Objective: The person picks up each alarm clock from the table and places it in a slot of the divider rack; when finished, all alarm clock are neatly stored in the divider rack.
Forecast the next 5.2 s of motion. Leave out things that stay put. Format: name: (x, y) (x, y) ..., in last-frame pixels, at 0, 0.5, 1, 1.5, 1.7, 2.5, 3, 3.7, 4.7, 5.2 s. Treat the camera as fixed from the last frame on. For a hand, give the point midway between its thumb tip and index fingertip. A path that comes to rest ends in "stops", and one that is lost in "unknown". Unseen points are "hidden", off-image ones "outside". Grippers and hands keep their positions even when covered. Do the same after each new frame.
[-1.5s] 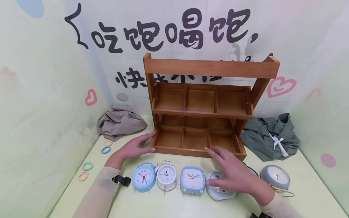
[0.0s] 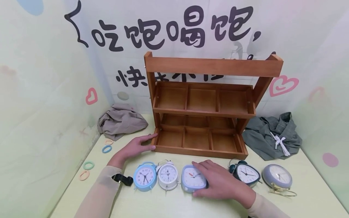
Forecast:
square periwinkle-blue alarm clock: (194, 179) (193, 179) (194, 170) (183, 143) (179, 137) (171, 134) (171, 136) stops
right hand: (193, 179) (192, 180) (194, 171) (184, 144) (179, 138) (171, 136) (170, 136) (169, 136) (172, 156) (168, 175)

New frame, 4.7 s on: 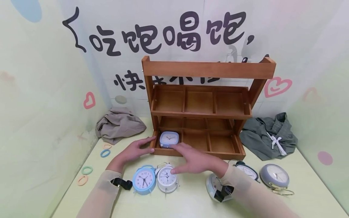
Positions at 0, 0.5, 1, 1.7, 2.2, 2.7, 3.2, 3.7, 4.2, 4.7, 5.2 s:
white twin-bell alarm clock: (167, 178) (167, 178) (166, 179) (168, 179) (171, 178) (180, 163) (190, 147) (194, 138) stops
right hand: (170, 158) (167, 178) (164, 180) (165, 182) (169, 182) (178, 165) (188, 149) (193, 140) (193, 141) (194, 142) (196, 137)

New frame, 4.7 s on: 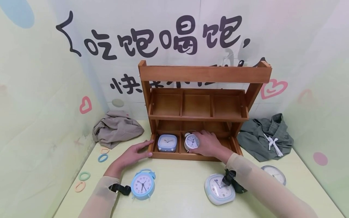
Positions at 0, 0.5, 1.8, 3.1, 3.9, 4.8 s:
light blue twin-bell alarm clock: (143, 185) (143, 185) (143, 185) (142, 185) (164, 171) (212, 145)
right hand: (192, 144) (194, 140) (150, 183) (141, 188) (163, 173) (213, 147)

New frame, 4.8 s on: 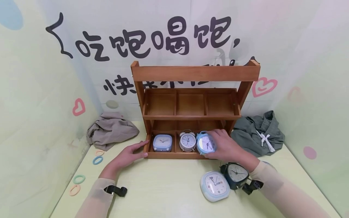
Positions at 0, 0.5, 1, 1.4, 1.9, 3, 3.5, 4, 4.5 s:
light blue twin-bell alarm clock: (206, 144) (213, 139) (212, 140) (212, 140) (212, 140) (213, 145) stops
right hand: (207, 145) (215, 140) (213, 140) (213, 140) (213, 140) (214, 144) (209, 165) (210, 181) (212, 191)

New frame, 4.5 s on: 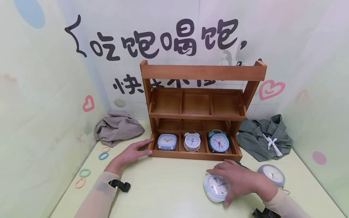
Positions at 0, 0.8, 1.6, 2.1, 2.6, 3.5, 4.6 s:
pale rounded-square alarm clock: (217, 187) (211, 184) (198, 140) (180, 114) (169, 102) (165, 103) (166, 105)
right hand: (216, 191) (210, 186) (198, 142) (179, 116) (167, 103) (163, 103) (164, 104)

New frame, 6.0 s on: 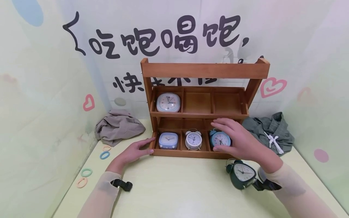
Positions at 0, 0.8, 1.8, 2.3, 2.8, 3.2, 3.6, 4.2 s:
dark green twin-bell alarm clock: (242, 174) (242, 174) (240, 174) (235, 174) (231, 172) (228, 162) (220, 136) (204, 106)
right hand: (214, 138) (235, 169) (238, 176) (231, 176) (227, 174) (223, 164) (216, 138) (202, 106)

